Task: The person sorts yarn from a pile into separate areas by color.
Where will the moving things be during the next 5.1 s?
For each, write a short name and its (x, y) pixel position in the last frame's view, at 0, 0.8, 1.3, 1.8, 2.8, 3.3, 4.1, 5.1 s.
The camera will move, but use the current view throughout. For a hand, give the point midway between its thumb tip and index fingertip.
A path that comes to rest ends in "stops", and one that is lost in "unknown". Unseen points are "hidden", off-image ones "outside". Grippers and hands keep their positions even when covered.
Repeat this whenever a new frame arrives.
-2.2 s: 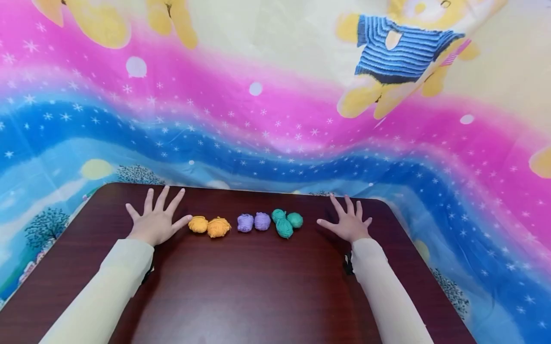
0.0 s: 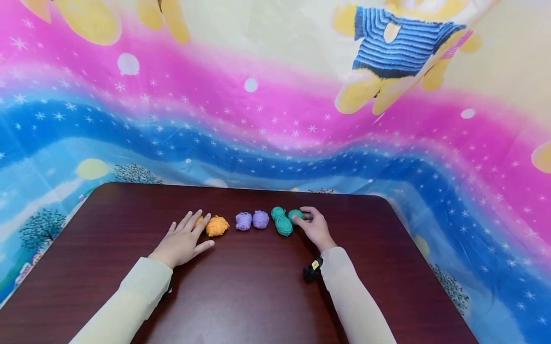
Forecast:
round green yarn ball: (295, 216) (296, 215) (280, 224) (259, 236) (244, 256) (239, 260) (242, 264) (242, 264)
right hand: (299, 213) (301, 212) (283, 221) (263, 234) (245, 255) (239, 261) (255, 244) (290, 226)

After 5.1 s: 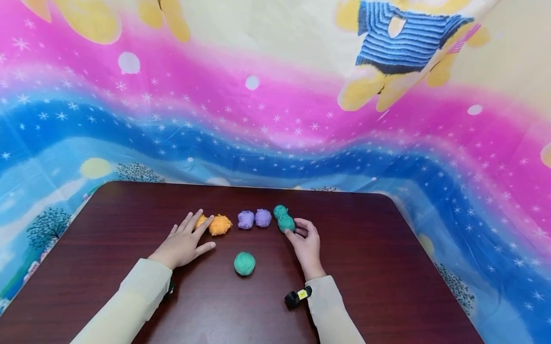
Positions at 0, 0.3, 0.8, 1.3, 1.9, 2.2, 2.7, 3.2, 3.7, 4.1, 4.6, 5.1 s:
pair of green yarn balls: (284, 219) (284, 218) (283, 219) (283, 219) (288, 219) (292, 217) (287, 224) (280, 234) (273, 241) (269, 246) (263, 253) (258, 261)
right hand: (293, 225) (293, 225) (289, 223) (290, 224) (295, 222) (300, 222) (297, 230) (288, 239) (280, 246) (277, 251) (271, 258) (266, 269)

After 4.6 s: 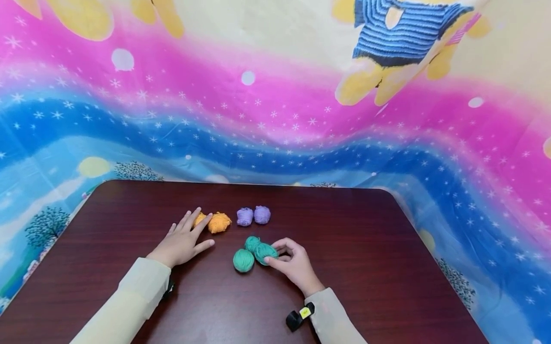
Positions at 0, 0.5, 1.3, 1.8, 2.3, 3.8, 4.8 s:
pair of green yarn balls: (261, 250) (256, 258) (247, 267) stops
right hand: (270, 255) (264, 266) (258, 275) (259, 271) (263, 259) (268, 215) (264, 216)

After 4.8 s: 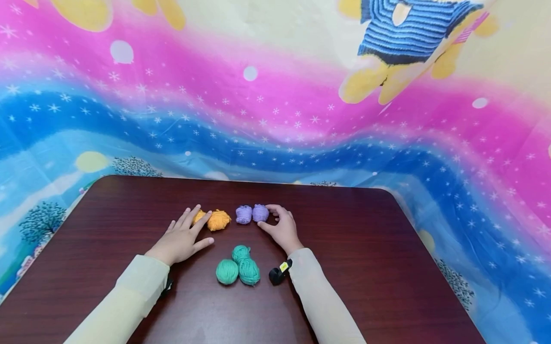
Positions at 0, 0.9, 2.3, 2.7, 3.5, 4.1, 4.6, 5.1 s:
purple yarn ball: (260, 213) (262, 214) (308, 206) (317, 206) (325, 212) (326, 207) (331, 206) (331, 206)
right hand: (264, 215) (266, 216) (314, 210) (323, 209) (339, 218) (336, 215) (311, 210) (282, 214)

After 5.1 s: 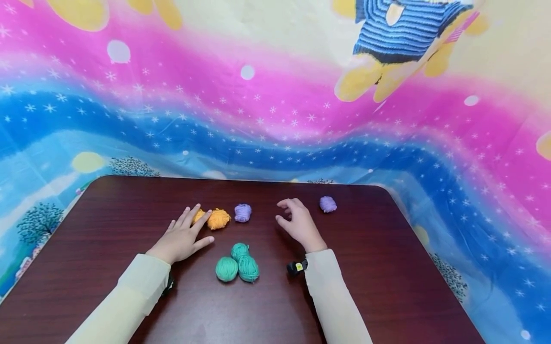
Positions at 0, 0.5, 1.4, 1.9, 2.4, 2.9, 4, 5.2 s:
purple yarn ball: (242, 212) (242, 212) (241, 212) (242, 212) (245, 213) (252, 215) (285, 208) (308, 206)
right hand: (279, 212) (259, 210) (244, 213) (246, 213) (249, 214) (256, 216) (292, 209) (315, 208)

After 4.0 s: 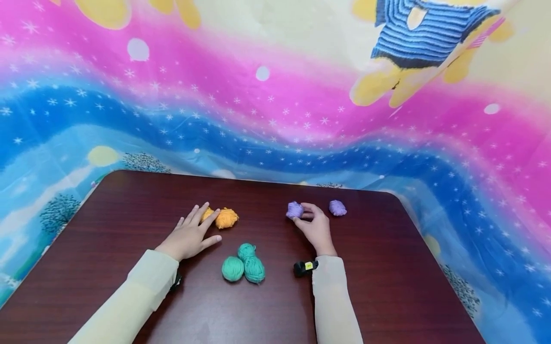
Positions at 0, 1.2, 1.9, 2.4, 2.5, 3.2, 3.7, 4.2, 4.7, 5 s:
purple yarn ball: (294, 210) (317, 209) stops
right hand: (300, 211) (324, 211) (326, 210) (314, 206) (308, 206) (270, 211) (246, 214) (233, 218) stops

